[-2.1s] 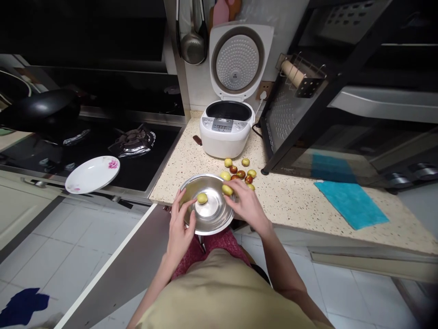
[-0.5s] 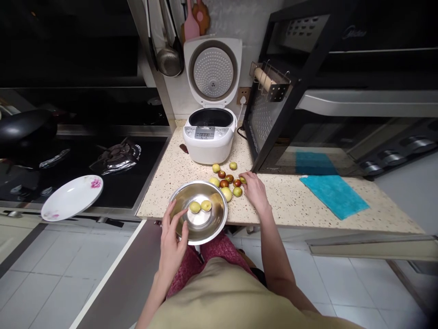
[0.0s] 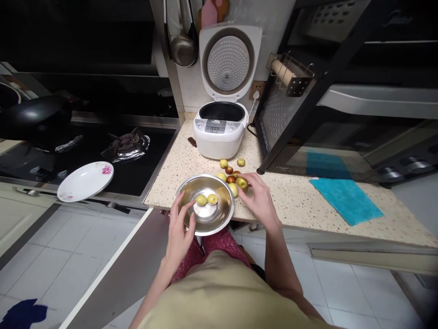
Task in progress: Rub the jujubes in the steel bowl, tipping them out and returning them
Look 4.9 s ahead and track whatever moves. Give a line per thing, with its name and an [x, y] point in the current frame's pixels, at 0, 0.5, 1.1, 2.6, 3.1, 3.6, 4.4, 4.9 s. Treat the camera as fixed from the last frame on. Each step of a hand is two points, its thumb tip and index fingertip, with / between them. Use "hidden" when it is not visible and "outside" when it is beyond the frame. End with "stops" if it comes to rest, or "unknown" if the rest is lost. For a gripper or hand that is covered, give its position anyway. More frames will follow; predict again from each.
green jujube: [242, 183] [213, 209] [210, 212] stops
green jujube: [241, 162] [241, 162] [241, 162] [209, 197] [196, 209] [201, 198] stops
left hand: [193, 213]/[197, 204] [193, 215]/[197, 205] [193, 215]/[198, 205] [196, 216]/[198, 203] [197, 214]/[200, 205] [200, 203]/[203, 197] [218, 167]/[229, 166] [222, 166]/[230, 168]
right hand: [240, 187]/[235, 177] [217, 211]/[207, 210] [232, 189]/[226, 186] [209, 201]/[206, 192] [201, 210]/[198, 202] [214, 211]/[211, 210] [214, 222]/[215, 225] [218, 223]/[217, 228]

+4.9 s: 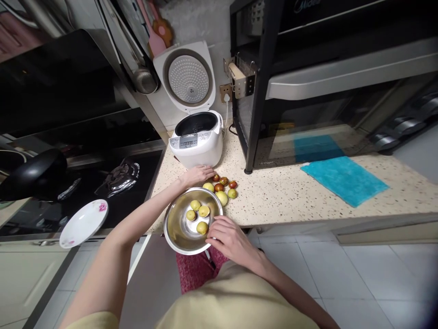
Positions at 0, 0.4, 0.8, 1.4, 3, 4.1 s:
green jujube: [202, 178] [194, 183] [188, 223] [188, 224] stops
green jujube: [232, 194] [232, 194] [232, 194] [232, 194] hidden [196, 219]
left hand: [208, 176]/[216, 176] [194, 188]/[201, 181] [190, 227]/[196, 219] [189, 227]/[193, 224] [235, 196]/[240, 201] [198, 224]/[201, 217]

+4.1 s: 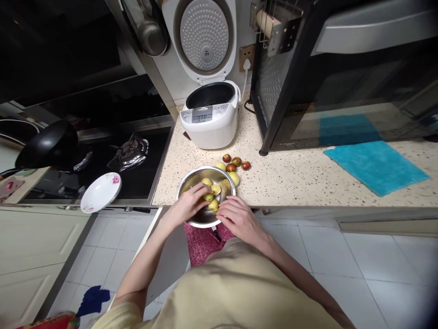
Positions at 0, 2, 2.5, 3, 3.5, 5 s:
red jujube: [246, 165] hidden hidden [201, 204] [205, 208] [205, 208]
right hand: [217, 214]/[215, 219] [221, 215]/[219, 219] [221, 215]/[219, 219] [215, 214]/[214, 219] [214, 214]/[212, 219] [240, 171]/[234, 164]

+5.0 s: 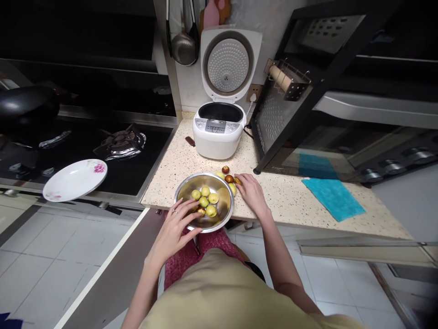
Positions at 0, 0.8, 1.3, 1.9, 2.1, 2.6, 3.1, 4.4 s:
brown-green mottled jujube: [237, 180] [218, 199] stops
left hand: [201, 228]/[204, 215] [205, 234]/[205, 211] [206, 232]/[204, 210] [206, 233]/[204, 210] [205, 233]/[203, 210] [203, 233]/[202, 207] [204, 233]/[201, 204] [205, 229]/[201, 202]
right hand: [238, 183]/[234, 176] [218, 204]/[211, 200] [219, 206]/[213, 209] [218, 213]/[211, 209] [230, 199]/[222, 194] [250, 187]/[234, 179] [246, 183]/[236, 175] [220, 190]/[208, 186]

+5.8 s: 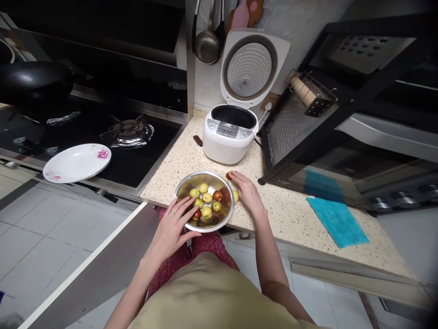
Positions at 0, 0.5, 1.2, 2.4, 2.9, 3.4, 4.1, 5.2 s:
red jujube: [229, 175] [230, 177] [219, 184] [211, 188] stops
large pale yellow fruit: [235, 196] [235, 196] [235, 196] [235, 196] [235, 199] [242, 197] [209, 206] [201, 189]
right hand: [239, 186]/[227, 175] [235, 180]/[227, 174] [221, 188]/[216, 182] [243, 189]/[236, 184] [233, 203]/[228, 190] [239, 200]/[240, 189] [205, 213]/[205, 195] [214, 218]/[207, 210]

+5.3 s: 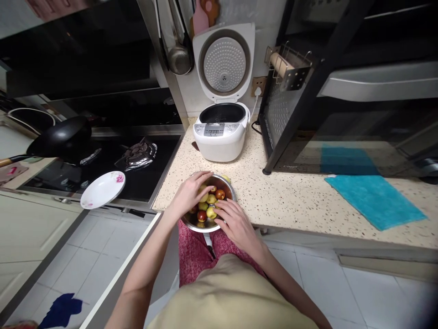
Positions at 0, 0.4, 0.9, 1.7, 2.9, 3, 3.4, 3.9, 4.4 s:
large pale yellow fruit: [227, 178] hidden hidden [209, 199] [204, 209] stops
left hand: [213, 186]/[216, 174] [235, 182]/[224, 179] [232, 185]/[230, 175] [212, 204]/[217, 193] [205, 217]/[210, 205] [204, 217]/[208, 206] [196, 216]/[197, 202] [197, 215]/[193, 197] [203, 202]/[198, 184]
right hand: [215, 219]/[209, 211] [214, 221]/[209, 213] [214, 221]/[210, 213] [215, 220]/[210, 213] [217, 219]/[211, 213] [216, 219]/[211, 213] [219, 217]/[212, 213] [237, 200]/[234, 196] [229, 201]/[238, 211]

